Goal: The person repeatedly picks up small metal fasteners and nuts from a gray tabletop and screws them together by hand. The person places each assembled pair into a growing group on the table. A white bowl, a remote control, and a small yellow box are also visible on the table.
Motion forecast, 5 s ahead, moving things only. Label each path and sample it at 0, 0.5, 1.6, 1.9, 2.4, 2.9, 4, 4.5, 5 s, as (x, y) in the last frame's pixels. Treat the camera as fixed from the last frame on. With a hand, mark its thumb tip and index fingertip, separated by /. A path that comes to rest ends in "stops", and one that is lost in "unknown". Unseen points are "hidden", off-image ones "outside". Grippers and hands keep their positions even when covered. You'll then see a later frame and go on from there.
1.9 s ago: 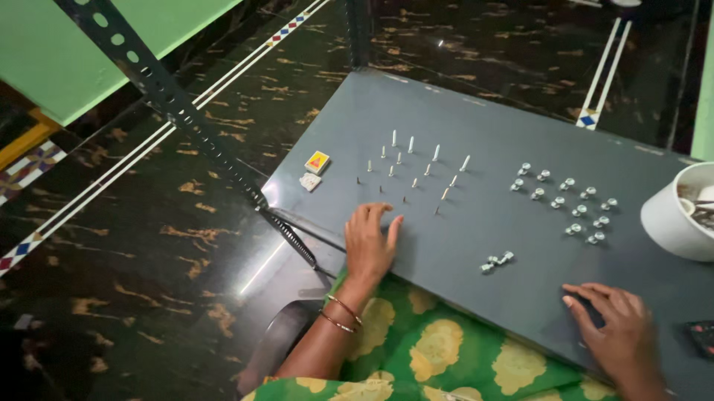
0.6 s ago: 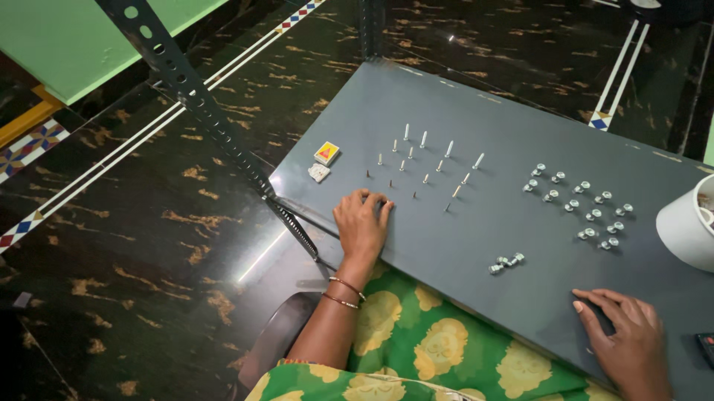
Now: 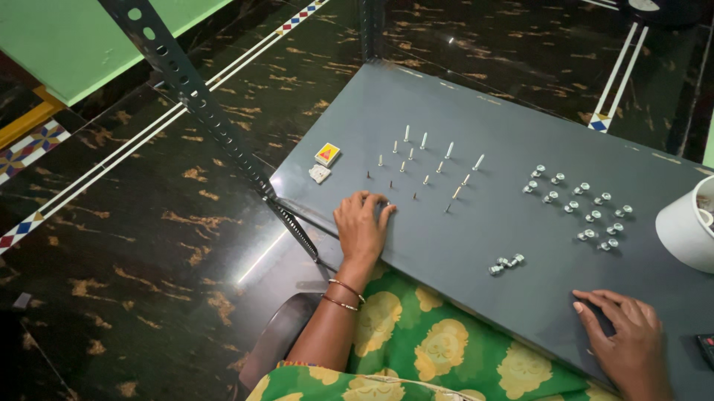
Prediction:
silver bolt with nut: (517, 260) (517, 260) (511, 277) (517, 282) (535, 298) (554, 315) (546, 310) (549, 307) (554, 311)
left hand: (393, 208)/(383, 200) (489, 279)/(486, 262) (517, 291)/(509, 266) (516, 290)/(518, 276) (522, 292)/(539, 274) (548, 314)/(564, 306) (544, 314)/(554, 305) (541, 315)/(549, 297) (544, 314)/(562, 301)
right hand: (578, 309)/(580, 292) (573, 311)/(576, 296) (570, 324)/(573, 310) (568, 321)/(571, 307) (567, 325)/(571, 308) (536, 323)/(539, 313) (550, 320)/(540, 308) (555, 318)/(542, 306) (558, 320)/(545, 308)

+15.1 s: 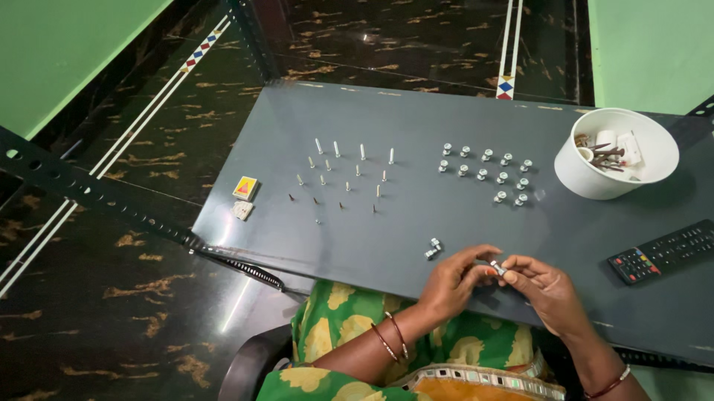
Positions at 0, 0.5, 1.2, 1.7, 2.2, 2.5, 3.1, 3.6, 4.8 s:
silver bolt with nut: (498, 268) (498, 268) (495, 266) (496, 265) (495, 198) (481, 185) stops
left hand: (486, 268)/(494, 257) (485, 267)/(494, 256) (483, 264)/(491, 259) (486, 263)/(490, 258) (493, 269)/(493, 266) (490, 268)/(490, 265) (491, 270)/(491, 266) (490, 269)/(490, 266) (459, 261)/(442, 234)
right hand: (510, 276)/(501, 269) (510, 274)/(500, 267) (502, 279)/(502, 257) (498, 274)/(504, 258) (500, 207)/(498, 188) (480, 191)/(483, 178) (479, 188)/(484, 177) (501, 179)/(506, 171) (531, 249)/(526, 252)

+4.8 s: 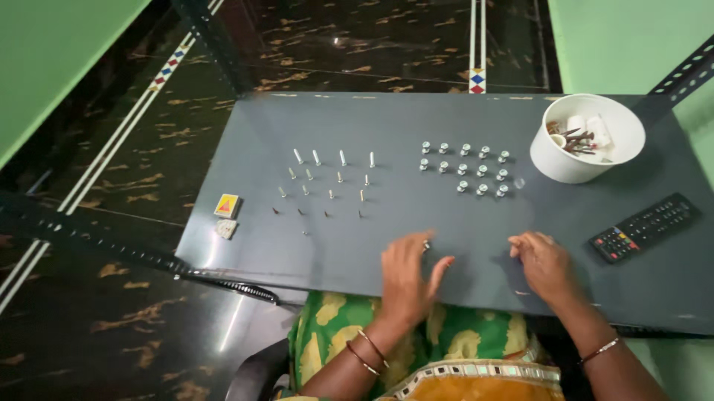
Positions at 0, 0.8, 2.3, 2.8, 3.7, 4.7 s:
silver bolt with nut: (426, 244) (455, 240) (471, 260) stops
left hand: (448, 261)/(429, 236) (461, 251)/(453, 234) (464, 259)/(472, 252) (471, 265)/(468, 248) (463, 262)/(471, 246) (469, 262)/(470, 244)
right hand: (517, 241)/(513, 245) (502, 252)/(498, 249) (479, 266)/(470, 259) (481, 264)/(470, 259) stops

